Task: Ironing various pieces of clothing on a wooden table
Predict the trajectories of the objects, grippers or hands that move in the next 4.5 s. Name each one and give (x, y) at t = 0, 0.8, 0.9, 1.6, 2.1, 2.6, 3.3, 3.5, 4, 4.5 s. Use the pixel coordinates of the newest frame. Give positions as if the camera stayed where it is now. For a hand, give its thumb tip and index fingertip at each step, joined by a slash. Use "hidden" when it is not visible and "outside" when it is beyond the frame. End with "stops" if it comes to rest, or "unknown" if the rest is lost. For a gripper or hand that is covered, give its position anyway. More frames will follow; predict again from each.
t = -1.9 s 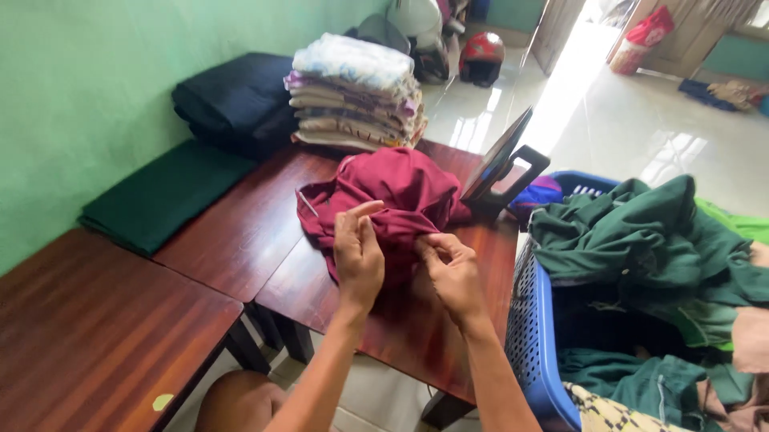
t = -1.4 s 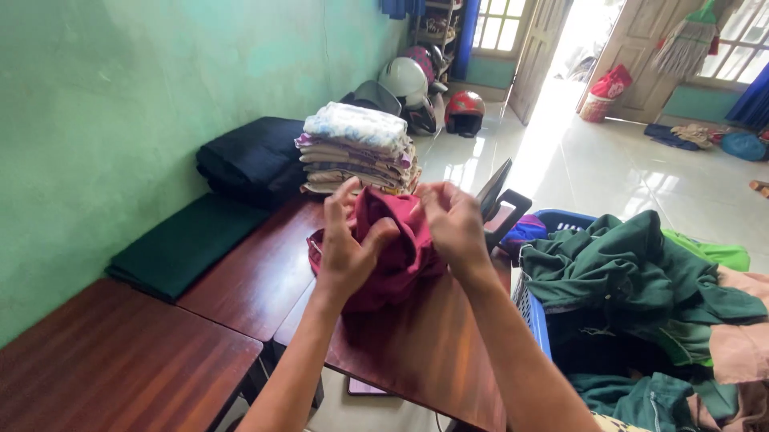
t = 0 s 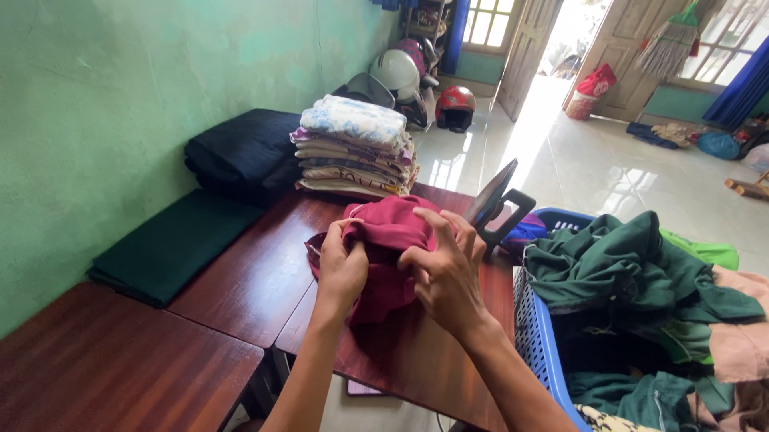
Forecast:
maroon long-sleeved shirt with white trim: (384, 250) (387, 255) (376, 260) (363, 269) (365, 272) (363, 274) (364, 279) stops
left hand: (359, 235)/(360, 221) (272, 248)/(276, 253) (273, 236)/(268, 242) (388, 288)/(399, 294) (420, 297)/(400, 291) (390, 292)/(394, 279) (400, 303)/(405, 288) (389, 294)/(398, 285) (380, 279)/(390, 271) (432, 308)/(429, 302)
right hand: (417, 269)/(409, 264) (537, 221)/(547, 221) (501, 236)/(501, 238) (419, 314)/(416, 300) (431, 309)/(433, 302) (428, 321)/(425, 313) (457, 294)/(460, 286) (450, 304)/(463, 303) (468, 296)/(454, 289) (461, 284)/(449, 284)

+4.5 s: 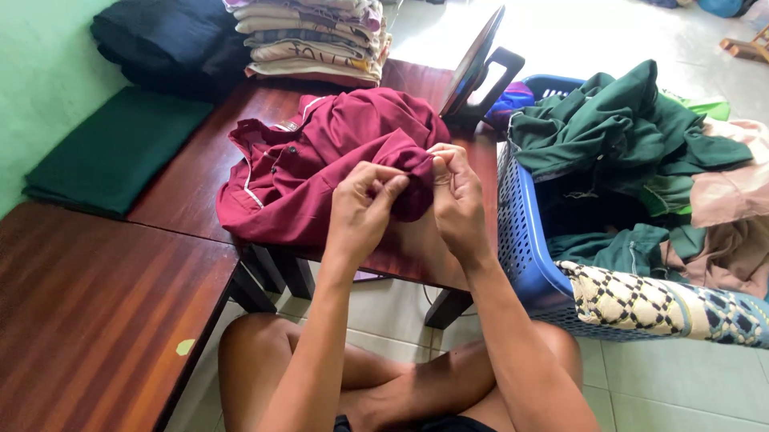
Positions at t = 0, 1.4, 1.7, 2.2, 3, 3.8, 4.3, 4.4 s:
maroon long-sleeved shirt with white trim: (330, 166) (338, 167) (330, 170) (368, 166) (294, 177) (306, 226) (325, 196) (334, 210)
left hand: (405, 186)/(401, 181) (416, 172)/(415, 177) (387, 161)/(396, 167) (363, 211)/(331, 162) (214, 178)/(178, 155) (251, 118)/(233, 141) (183, 130)/(169, 131) (194, 169)/(178, 169)
right hand: (435, 157)/(423, 160) (484, 162)/(463, 151) (426, 212)/(436, 173) (660, 130)/(656, 126) (387, 163)/(370, 137) (391, 187)/(391, 149) (489, 171)/(484, 165) (474, 190)/(469, 176)

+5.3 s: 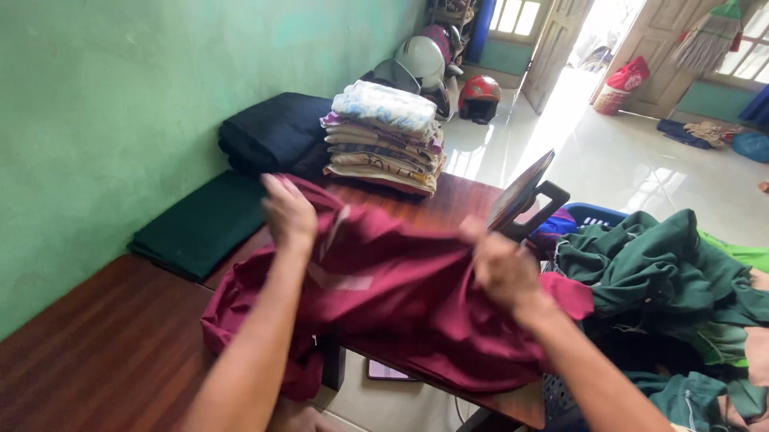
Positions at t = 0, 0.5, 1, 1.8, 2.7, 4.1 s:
maroon long-sleeved shirt with white trim: (390, 294) (403, 278) (415, 283) (403, 285) (408, 284) (409, 284)
left hand: (286, 178)/(267, 173) (269, 235)/(256, 234) (254, 275)/(234, 269) (307, 249)/(305, 245) (297, 227)/(301, 243) (318, 228)/(321, 225)
right hand: (484, 250)/(476, 237) (478, 326)/(464, 310) (348, 256)/(351, 247) (355, 230)/(363, 228) (332, 244)/(330, 238) (353, 228)/(351, 228)

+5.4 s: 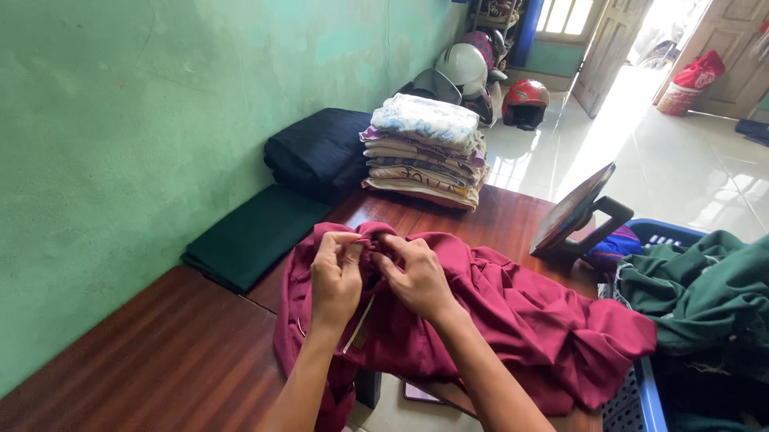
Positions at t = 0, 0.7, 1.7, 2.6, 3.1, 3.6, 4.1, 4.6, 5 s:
maroon long-sleeved shirt with white trim: (454, 314) (449, 322) (446, 331) (449, 323) (450, 332) (454, 337) (452, 338) (444, 329) (423, 319)
left hand: (360, 240)/(359, 240) (394, 247)/(392, 245) (363, 250)/(373, 268) (310, 246)/(306, 260) (440, 269)/(441, 266) (442, 285)/(439, 262) (427, 268)/(426, 248) (390, 322)/(375, 288) (307, 203)/(290, 198)
right hand: (384, 257)/(382, 242) (434, 246)/(420, 248) (450, 278)/(451, 270) (563, 245)/(556, 249) (482, 289)/(477, 295) (481, 288)/(468, 280) (459, 316)/(460, 304) (566, 260)/(558, 263) (504, 210)/(517, 180)

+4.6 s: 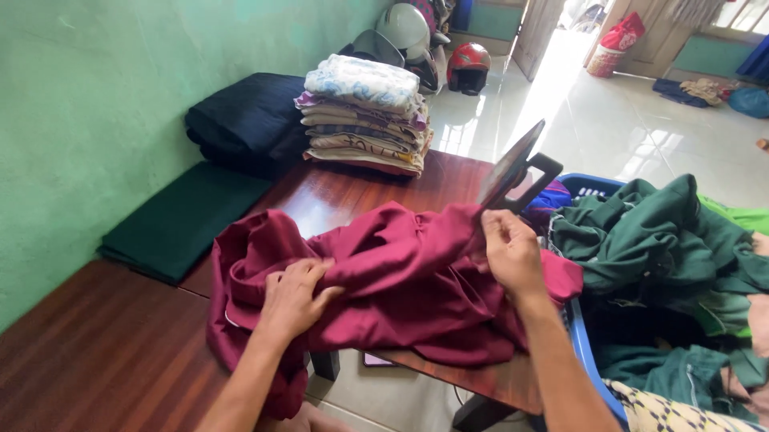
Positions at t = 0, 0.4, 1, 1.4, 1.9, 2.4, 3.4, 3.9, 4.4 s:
maroon long-sleeved shirt with white trim: (390, 288) (371, 281) (370, 256) (366, 265) (322, 286) (328, 304) (303, 282) (292, 274) (269, 282)
left hand: (338, 287)/(321, 256) (236, 173)/(217, 169) (184, 185)/(186, 182) (263, 299)/(197, 275) (113, 269)/(127, 252) (193, 316)/(147, 284) (154, 271)/(142, 257) (135, 299)/(129, 299) (119, 288)/(121, 293)
right hand: (497, 210)/(491, 214) (440, 166)/(451, 136) (510, 163)/(502, 167) (459, 316)/(458, 282) (467, 295)/(484, 303) (483, 235)/(482, 211) (247, 222)/(240, 226) (195, 283)/(193, 260) (174, 282)/(163, 270)

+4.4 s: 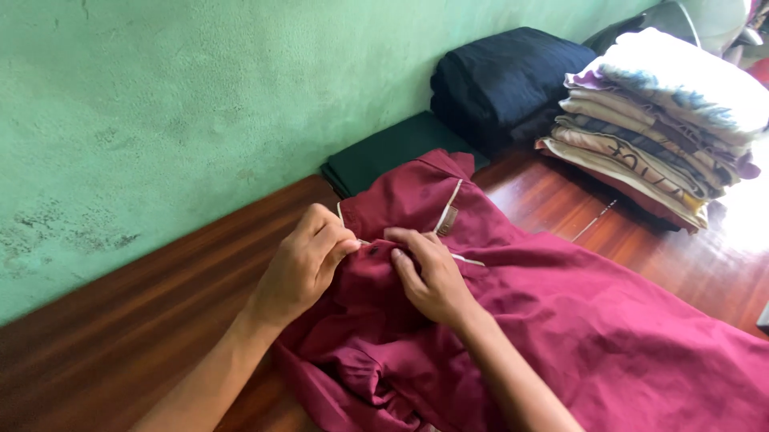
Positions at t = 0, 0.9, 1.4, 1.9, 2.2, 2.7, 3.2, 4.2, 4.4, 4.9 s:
maroon long-sleeved shirt with white trim: (499, 324) (507, 318) (501, 304) (486, 311) (495, 312) (495, 312) (497, 309) (493, 307) stops
left hand: (361, 247)/(356, 249) (364, 257)/(361, 253) (360, 265)/(354, 265) (389, 228)/(382, 229) (392, 228)/(390, 230) (394, 232)/(392, 232) (393, 229)/(389, 232) (389, 228)/(388, 227) (389, 234)/(382, 234) (385, 225)/(377, 228)
right hand: (395, 256)/(389, 236) (381, 239)/(380, 234) (389, 238)/(389, 236) (408, 217)/(400, 218) (416, 217)/(411, 209) (405, 226)/(403, 220) (405, 222)/(401, 220) (417, 209)/(412, 209) (408, 214)/(403, 213) (395, 219)/(396, 215)

